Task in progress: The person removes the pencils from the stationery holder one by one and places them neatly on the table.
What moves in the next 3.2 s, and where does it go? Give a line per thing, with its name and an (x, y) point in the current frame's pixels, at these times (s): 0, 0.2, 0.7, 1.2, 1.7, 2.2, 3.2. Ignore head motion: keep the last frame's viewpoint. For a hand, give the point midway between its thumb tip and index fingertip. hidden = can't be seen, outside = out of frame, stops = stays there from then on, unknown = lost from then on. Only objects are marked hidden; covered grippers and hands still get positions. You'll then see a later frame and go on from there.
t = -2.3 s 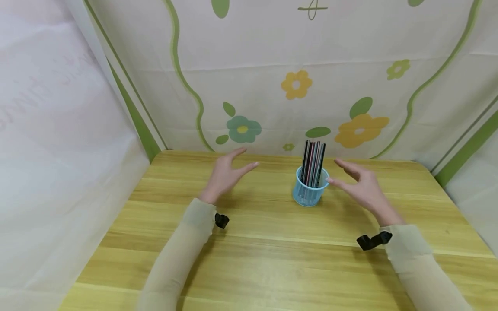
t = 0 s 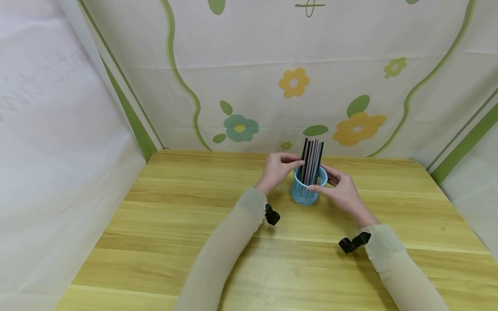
black pencil: (303, 166) (303, 163) (301, 149) (293, 135) (280, 141) (278, 156) (278, 185)
left hand: (304, 160) (305, 157) (304, 142) (294, 131) (282, 136) (279, 149) (279, 176)

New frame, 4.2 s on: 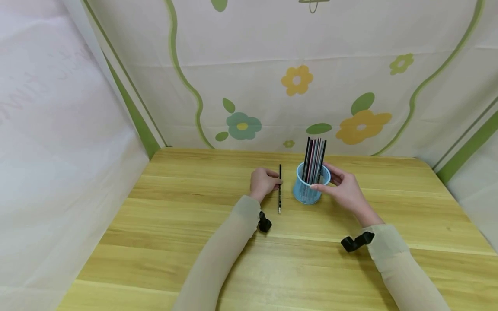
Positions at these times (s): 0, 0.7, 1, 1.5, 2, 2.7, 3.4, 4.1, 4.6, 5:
black pencil: hidden (306, 165) (306, 165) (306, 165) (306, 165) (305, 165) (305, 163) (303, 158) (299, 151) (293, 144)
left hand: (281, 179) (281, 176) (288, 164) (301, 160) (309, 159) (309, 159) (309, 157) (306, 151) (301, 143) (293, 135)

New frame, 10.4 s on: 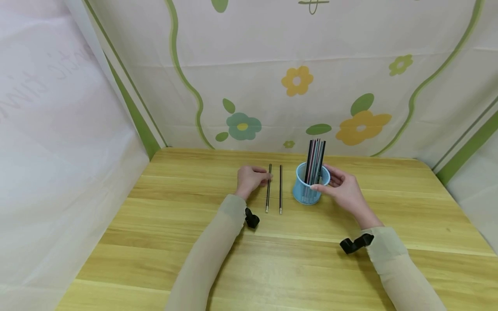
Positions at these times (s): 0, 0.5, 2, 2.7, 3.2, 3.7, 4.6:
left hand: (270, 174) (278, 162) (310, 162) (312, 162) (310, 160) (308, 157) (305, 151)

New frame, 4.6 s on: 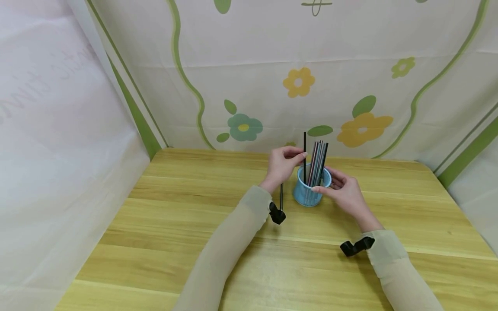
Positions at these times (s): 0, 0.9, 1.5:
black pencil: (305, 161) (303, 153) (296, 144)
left hand: (307, 152) (304, 144) (295, 133)

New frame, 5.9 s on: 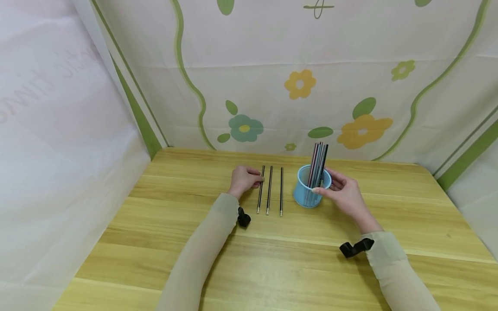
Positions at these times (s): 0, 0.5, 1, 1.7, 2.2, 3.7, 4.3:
left hand: (262, 177) (261, 166) (271, 163) (294, 167) (308, 166) (311, 166) (313, 164)

